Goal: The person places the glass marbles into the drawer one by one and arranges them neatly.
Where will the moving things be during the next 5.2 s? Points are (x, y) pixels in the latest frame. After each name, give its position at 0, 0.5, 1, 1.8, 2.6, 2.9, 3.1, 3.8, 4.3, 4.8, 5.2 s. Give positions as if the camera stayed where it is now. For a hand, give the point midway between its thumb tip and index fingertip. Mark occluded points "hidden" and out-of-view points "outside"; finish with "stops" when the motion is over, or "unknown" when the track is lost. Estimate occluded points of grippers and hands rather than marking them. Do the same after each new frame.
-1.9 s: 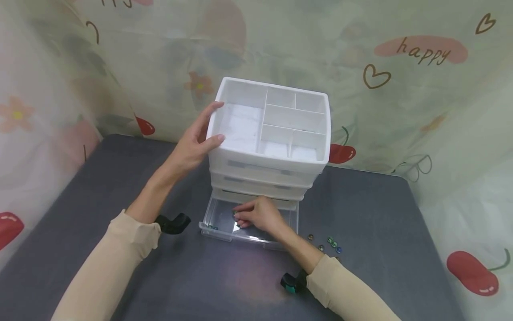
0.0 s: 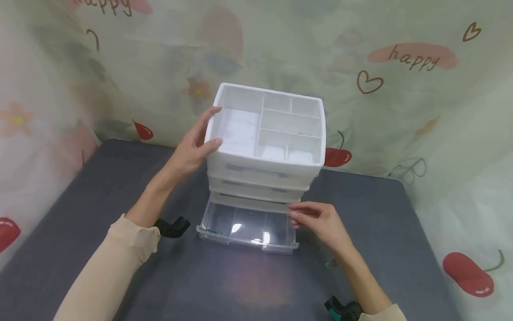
amber glass marble: (334, 263) (334, 263) (334, 263) (334, 263) (334, 263) (336, 261) (337, 261) (331, 247) (312, 235) (291, 223) (285, 218)
right hand: (290, 210) (313, 219) (327, 232) (336, 252) (332, 258) (330, 256) (331, 256) (325, 244) (309, 233) (289, 223) (281, 217)

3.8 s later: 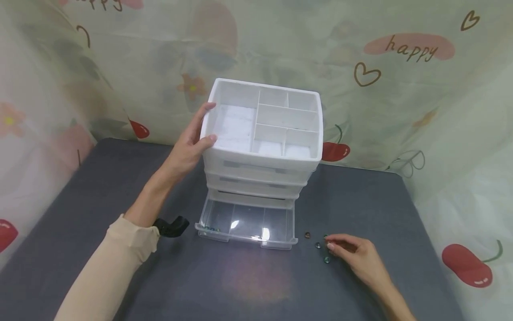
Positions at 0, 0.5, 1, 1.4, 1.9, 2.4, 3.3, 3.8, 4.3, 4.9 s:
amber glass marble: (329, 242) (310, 230) (289, 219) (283, 214) (268, 210) (253, 206) (239, 211) (238, 215) (236, 221) (237, 226)
right hand: (324, 239) (308, 228) (287, 219) (280, 214) (268, 210) (252, 206) (240, 210) stops

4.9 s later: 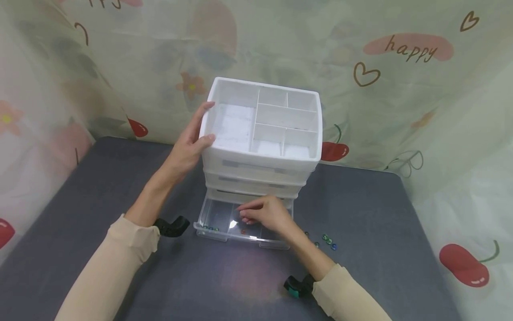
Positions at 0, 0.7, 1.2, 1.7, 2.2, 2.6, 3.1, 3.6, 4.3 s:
right hand: (241, 210) (264, 208) (283, 207) (305, 213) (319, 219) (327, 227) (335, 235) (333, 241) (330, 241)

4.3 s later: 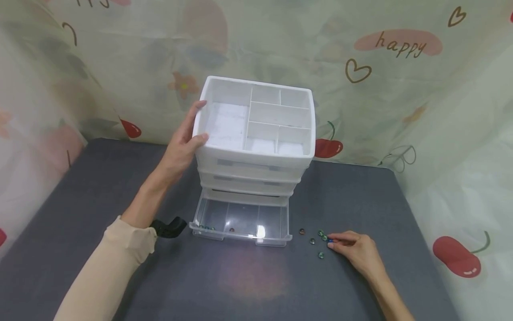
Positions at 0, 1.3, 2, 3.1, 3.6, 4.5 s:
blue glass marble: (330, 241) (315, 222) (286, 212) (245, 205) (232, 207) (227, 217)
right hand: (325, 237) (312, 219) (284, 211) (244, 205) (232, 208) (229, 217)

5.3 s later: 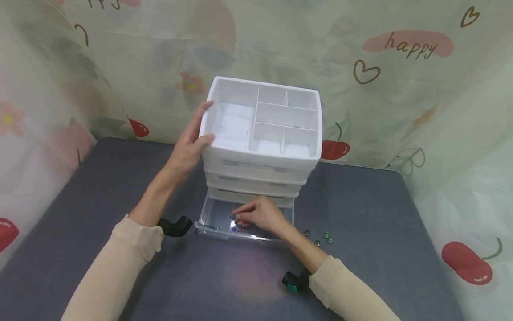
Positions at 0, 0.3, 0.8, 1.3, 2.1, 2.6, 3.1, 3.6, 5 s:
right hand: (236, 215) (239, 211) (253, 208) (273, 205) (305, 210) (321, 217) (329, 227) (328, 235) (327, 228)

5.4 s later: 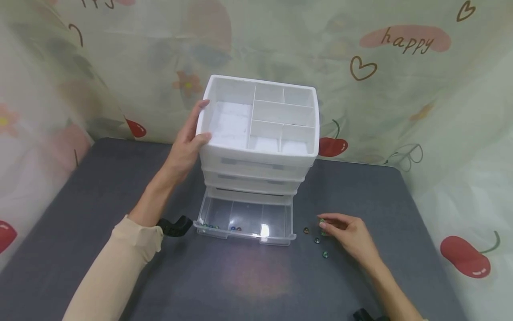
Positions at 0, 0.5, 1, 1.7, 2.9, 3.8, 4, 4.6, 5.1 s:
green glass marble: (322, 221) (309, 216) (295, 211) (266, 206) (228, 210) (224, 216) (224, 217) (225, 227) (225, 227)
right hand: (317, 218) (305, 215) (290, 211) (263, 206) (229, 210) (226, 215) (226, 215) (231, 210) (247, 206)

